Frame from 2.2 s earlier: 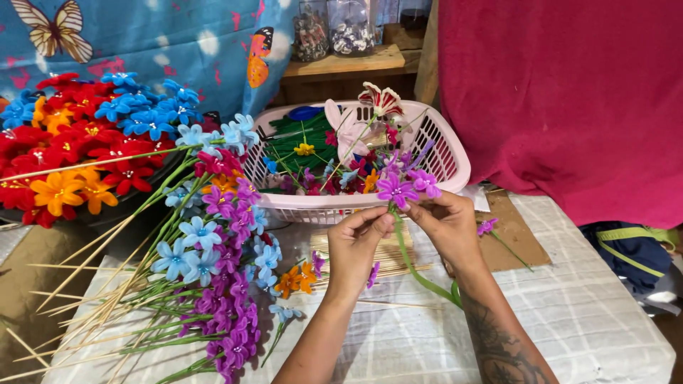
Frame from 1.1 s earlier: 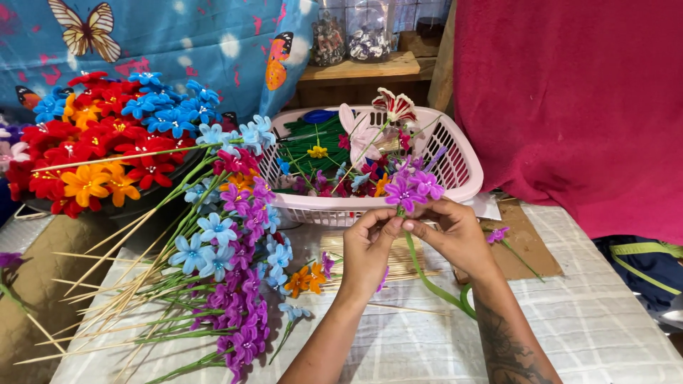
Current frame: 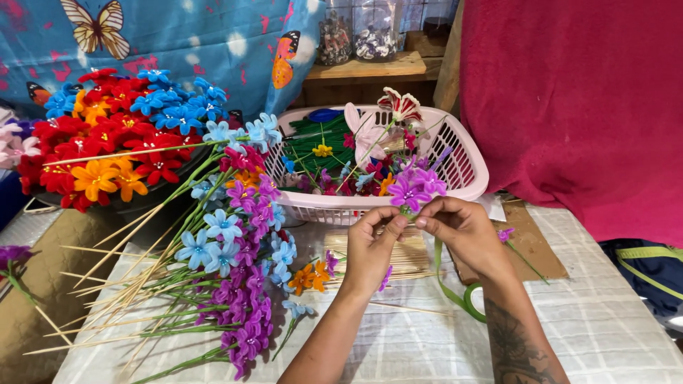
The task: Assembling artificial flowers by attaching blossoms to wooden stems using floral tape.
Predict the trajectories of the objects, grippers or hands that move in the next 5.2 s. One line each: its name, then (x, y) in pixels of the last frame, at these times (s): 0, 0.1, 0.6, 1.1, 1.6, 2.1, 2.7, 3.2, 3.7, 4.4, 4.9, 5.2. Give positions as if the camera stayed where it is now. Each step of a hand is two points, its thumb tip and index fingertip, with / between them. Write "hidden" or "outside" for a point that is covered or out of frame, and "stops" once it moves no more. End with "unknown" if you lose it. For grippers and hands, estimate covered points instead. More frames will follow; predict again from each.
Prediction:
purple flower sprig on wooden stem: (413, 198) (413, 198) (418, 202) (420, 199) (422, 200) (425, 201) (420, 194) (418, 190) (417, 191) (413, 187) (416, 191) (425, 208)
left hand: (404, 217)/(404, 212) (403, 216)/(404, 214) (406, 219)/(407, 217) (408, 218)/(403, 210) (410, 223)/(408, 218) (412, 226)/(410, 222) (408, 221)/(415, 220) (401, 216)/(409, 217) (394, 213)/(402, 216) (390, 210)/(399, 214) (399, 215)/(407, 219) (405, 235)/(412, 245)

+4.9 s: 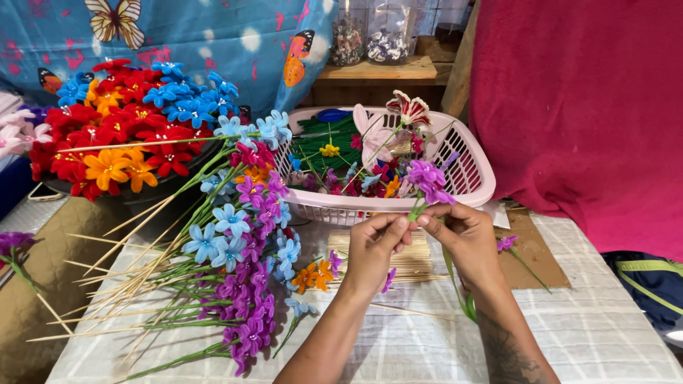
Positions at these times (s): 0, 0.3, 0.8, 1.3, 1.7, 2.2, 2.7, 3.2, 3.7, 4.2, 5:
purple flower sprig on wooden stem: (425, 194) (433, 212) (430, 203) (435, 202) (436, 207) (431, 202) (435, 201) (432, 203) (432, 203) (426, 200) (421, 195)
left hand: (407, 217)/(415, 221) (413, 237)/(419, 247) (414, 223)/(421, 227) (415, 223)/(418, 226) (417, 224)/(420, 229) (408, 222)/(412, 227) (414, 222)/(417, 228) (410, 217)/(413, 220) (409, 218)/(410, 224) (405, 216)/(408, 225) (414, 223)/(416, 228)
right hand: (417, 220)/(420, 213) (418, 234)/(418, 226) (417, 227)/(424, 223) (420, 226)/(425, 220) (433, 216)/(445, 199) (435, 211)/(453, 188) (441, 206)/(462, 191) (425, 227)/(429, 216) (424, 225)/(426, 219) (419, 222)/(424, 216) (416, 222)/(420, 219)

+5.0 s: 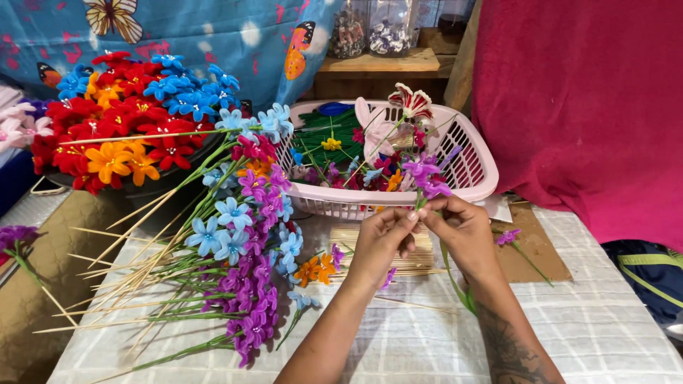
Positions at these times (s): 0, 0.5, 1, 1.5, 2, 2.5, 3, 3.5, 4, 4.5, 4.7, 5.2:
purple flower sprig on wooden stem: (424, 188) (425, 190) (433, 196) (443, 197) (436, 196) (436, 194) (436, 194) (435, 197) (436, 196) (444, 196) (445, 197) (433, 191)
left hand: (417, 216)/(419, 220) (412, 213)/(415, 223) (417, 217)/(421, 229) (425, 218)/(426, 216) (418, 214)/(420, 205) (415, 214)/(422, 201) (415, 215)/(421, 201) (418, 217)/(424, 203) (422, 218)/(428, 214) (427, 220)/(432, 217) (430, 219)/(434, 219) (422, 214)/(422, 211)
right hand: (419, 215)/(422, 212) (419, 217)/(421, 213) (418, 222)/(420, 217) (425, 215)/(429, 209) (433, 204)/(436, 198) (433, 202)/(437, 201) (433, 199)/(438, 192) (440, 200)/(449, 186) (441, 201)/(444, 184) (433, 201)/(435, 199) (437, 201)/(436, 196) (427, 212)/(426, 206)

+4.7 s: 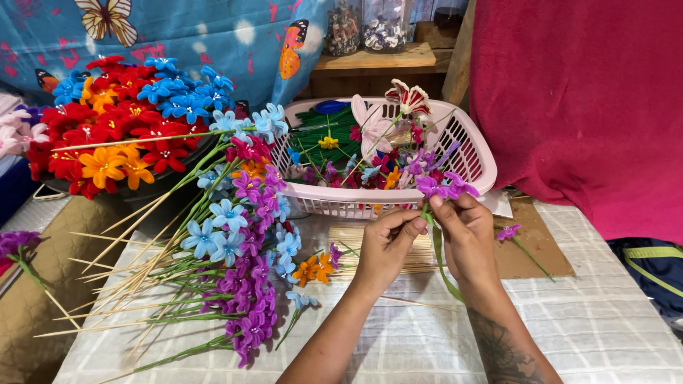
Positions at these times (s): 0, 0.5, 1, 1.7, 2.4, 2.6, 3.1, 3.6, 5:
purple flower sprig on wooden stem: (439, 194) (426, 189) (429, 190) (423, 189) (428, 190) (428, 198) (421, 188) (421, 193) (426, 196)
green floral tape: (457, 293) (471, 297) (475, 297) (469, 296) (468, 296) (467, 296) (457, 295) (460, 294) (469, 295)
left hand: (423, 217)/(428, 217) (415, 212)/(416, 209) (414, 212)/(413, 206) (402, 211)/(403, 209) (407, 214)/(408, 196) (405, 223)/(413, 211) (407, 207)/(414, 214) (405, 213)/(409, 234) (414, 211)/(416, 209)
right hand: (431, 199)/(430, 193) (421, 210)/(420, 203) (420, 219)/(424, 206) (415, 213)/(417, 215) (416, 213)/(420, 210) (407, 214)/(407, 212) (410, 212)/(413, 212) (404, 218)/(401, 212) (426, 205)/(434, 196)

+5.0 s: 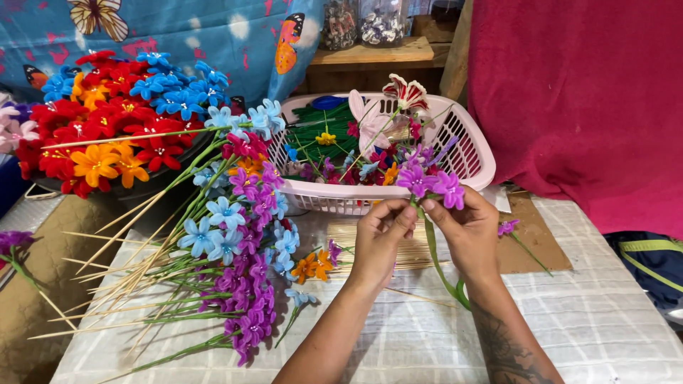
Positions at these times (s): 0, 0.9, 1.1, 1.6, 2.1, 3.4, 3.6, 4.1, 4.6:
purple flower sprig on wooden stem: (425, 192) (428, 189) (421, 191) (423, 191) (446, 216) (441, 217) (428, 197) (411, 179) (416, 181)
single purple flower with green stem: (512, 235) (512, 235) (512, 235) (512, 235) (512, 235) (505, 231) (504, 230) (512, 231) (522, 219)
left hand: (412, 207)/(415, 205) (415, 213)/(416, 198) (416, 213)/(415, 194) (420, 216)/(416, 191) (435, 232)/(433, 222) (428, 225)/(426, 221) (417, 222)/(411, 207) (404, 211)/(399, 196) (407, 210)/(402, 198)
right hand: (425, 201)/(433, 192) (428, 200)/(433, 196) (427, 200)/(432, 199) (429, 201)/(433, 201) (533, 236)/(532, 232) (478, 225)/(479, 217) (515, 226)/(522, 243) (506, 240)/(518, 251) (536, 239)/(534, 237)

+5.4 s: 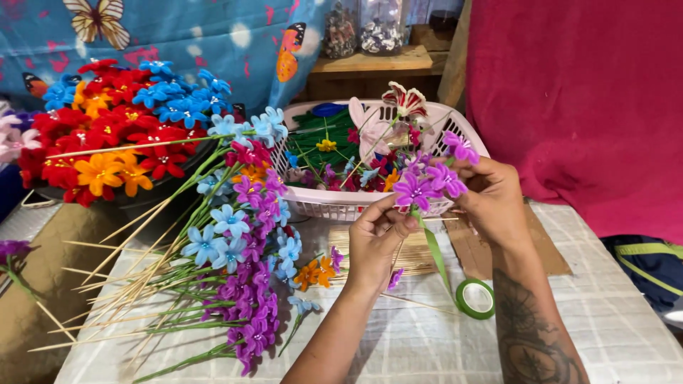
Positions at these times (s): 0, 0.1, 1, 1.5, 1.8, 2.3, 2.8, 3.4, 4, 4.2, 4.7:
purple flower sprig on wooden stem: (419, 193) (419, 192) (422, 193) (430, 211) (431, 214) (427, 225) (421, 232) (416, 204) (417, 192) (420, 194) (423, 198)
single purple flower with green stem: (458, 151) (453, 151) (438, 168) (438, 183) (446, 189) (432, 206) (427, 217) (423, 179) (423, 164) (429, 168) (434, 171)
left hand: (418, 218)/(407, 198) (421, 218)/(411, 200) (418, 217)/(413, 205) (423, 224)/(421, 215) (423, 227)/(421, 218) (416, 225)/(418, 222) (410, 225)/(412, 221) (403, 214)/(405, 210) (404, 211)/(401, 204) (406, 214)/(402, 208) (414, 215)/(409, 209)
right hand: (434, 184)/(440, 165) (429, 186)/(436, 167) (419, 197)/(429, 173) (429, 216)/(431, 208) (431, 219)/(437, 213) (443, 226)/(431, 205) (443, 228)/(432, 212) (413, 229)/(411, 211) (409, 213)/(412, 208) (414, 212)/(416, 200) (416, 213)/(420, 209)

